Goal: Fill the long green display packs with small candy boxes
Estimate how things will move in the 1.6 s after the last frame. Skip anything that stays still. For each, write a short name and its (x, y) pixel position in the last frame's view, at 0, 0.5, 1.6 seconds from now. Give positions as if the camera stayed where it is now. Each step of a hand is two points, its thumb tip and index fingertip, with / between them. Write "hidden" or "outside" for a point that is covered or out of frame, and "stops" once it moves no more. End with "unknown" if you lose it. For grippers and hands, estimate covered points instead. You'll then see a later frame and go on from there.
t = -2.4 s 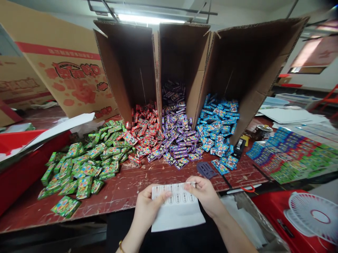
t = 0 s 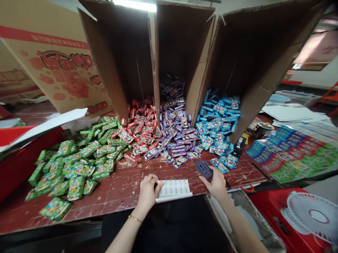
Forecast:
dark blue slotted plastic piece: (204, 169) (174, 192) (191, 184)
left hand: (163, 182)/(161, 186) (162, 180)/(160, 184) (174, 178)/(172, 182)
right hand: (202, 175)/(208, 167) (182, 199)/(178, 186) (196, 191)/(193, 178)

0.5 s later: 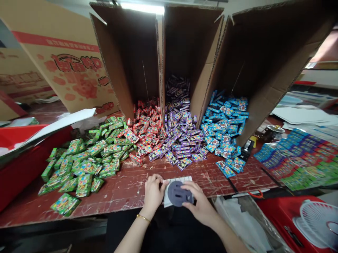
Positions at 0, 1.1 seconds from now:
white label sheet: (175, 188) (184, 189)
dark blue slotted plastic piece: (180, 194) (197, 186)
left hand: (167, 181)/(165, 185) (178, 180)/(176, 183)
right hand: (187, 202)/(183, 188) (201, 194)/(199, 181)

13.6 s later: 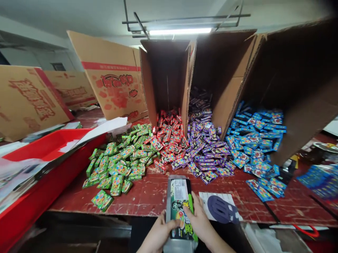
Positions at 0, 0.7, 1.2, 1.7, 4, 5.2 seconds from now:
stack of long green display packs: (180, 213) (180, 206) (181, 189) stops
long green display pack: (180, 209) (181, 203) (197, 226) (207, 247) (203, 228) (186, 215)
left hand: (183, 218)/(179, 209) (172, 205)/(168, 190) (187, 216)/(193, 205) (195, 231)/(192, 233) (196, 209)/(196, 209) (178, 201)/(180, 202)

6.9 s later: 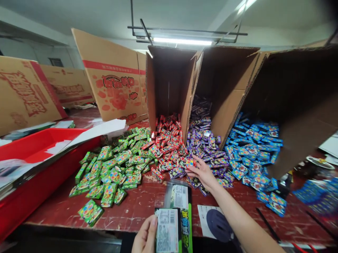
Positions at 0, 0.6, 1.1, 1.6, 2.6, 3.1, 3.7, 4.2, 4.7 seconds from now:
long green display pack: (168, 232) (176, 249) (159, 244) (150, 252) outside outside outside outside outside
small red candy box: (188, 163) (170, 205) (159, 207) (148, 216) (152, 244) hidden hidden hidden hidden
small green candy box: hidden hidden hidden hidden hidden hidden (166, 184) (196, 192) (187, 230)
left hand: (159, 220)/(162, 216) (165, 227)/(171, 228) (149, 225)/(159, 224) (138, 228)/(147, 228) (149, 246)/(147, 250) (145, 238)/(140, 235) (153, 233)/(143, 221) (184, 233)/(170, 216) (185, 246)/(170, 225)
right hand: (191, 164)/(192, 155) (180, 210)/(176, 202) (157, 205)/(163, 215) (151, 222)/(151, 218) outside/(162, 245) (143, 190)/(144, 184) (168, 183)/(171, 185) (199, 189)/(197, 173) (184, 232)/(179, 225)

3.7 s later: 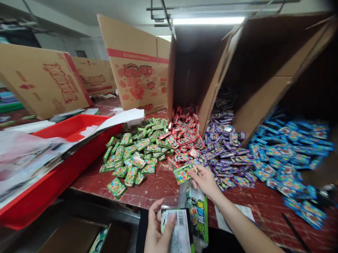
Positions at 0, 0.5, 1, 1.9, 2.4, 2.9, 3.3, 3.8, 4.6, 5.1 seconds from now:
long green display pack: (177, 233) outside outside outside (200, 228) (226, 240) (246, 249) outside outside outside
small green candy box: (185, 173) (219, 185) (209, 219) (195, 222) hidden hidden hidden hidden hidden hidden
left hand: (174, 215)/(163, 203) (205, 221)/(190, 203) (205, 232)/(189, 211) (191, 232)/(190, 227) unknown
right hand: (186, 172)/(189, 175) (223, 183)/(219, 167) (206, 220)/(200, 213) (205, 231)/(201, 227) (203, 227)/(198, 218) (250, 217)/(241, 209) (250, 203)/(252, 203) (250, 201)/(248, 183) (268, 229)/(260, 197) (266, 235)/(263, 205)

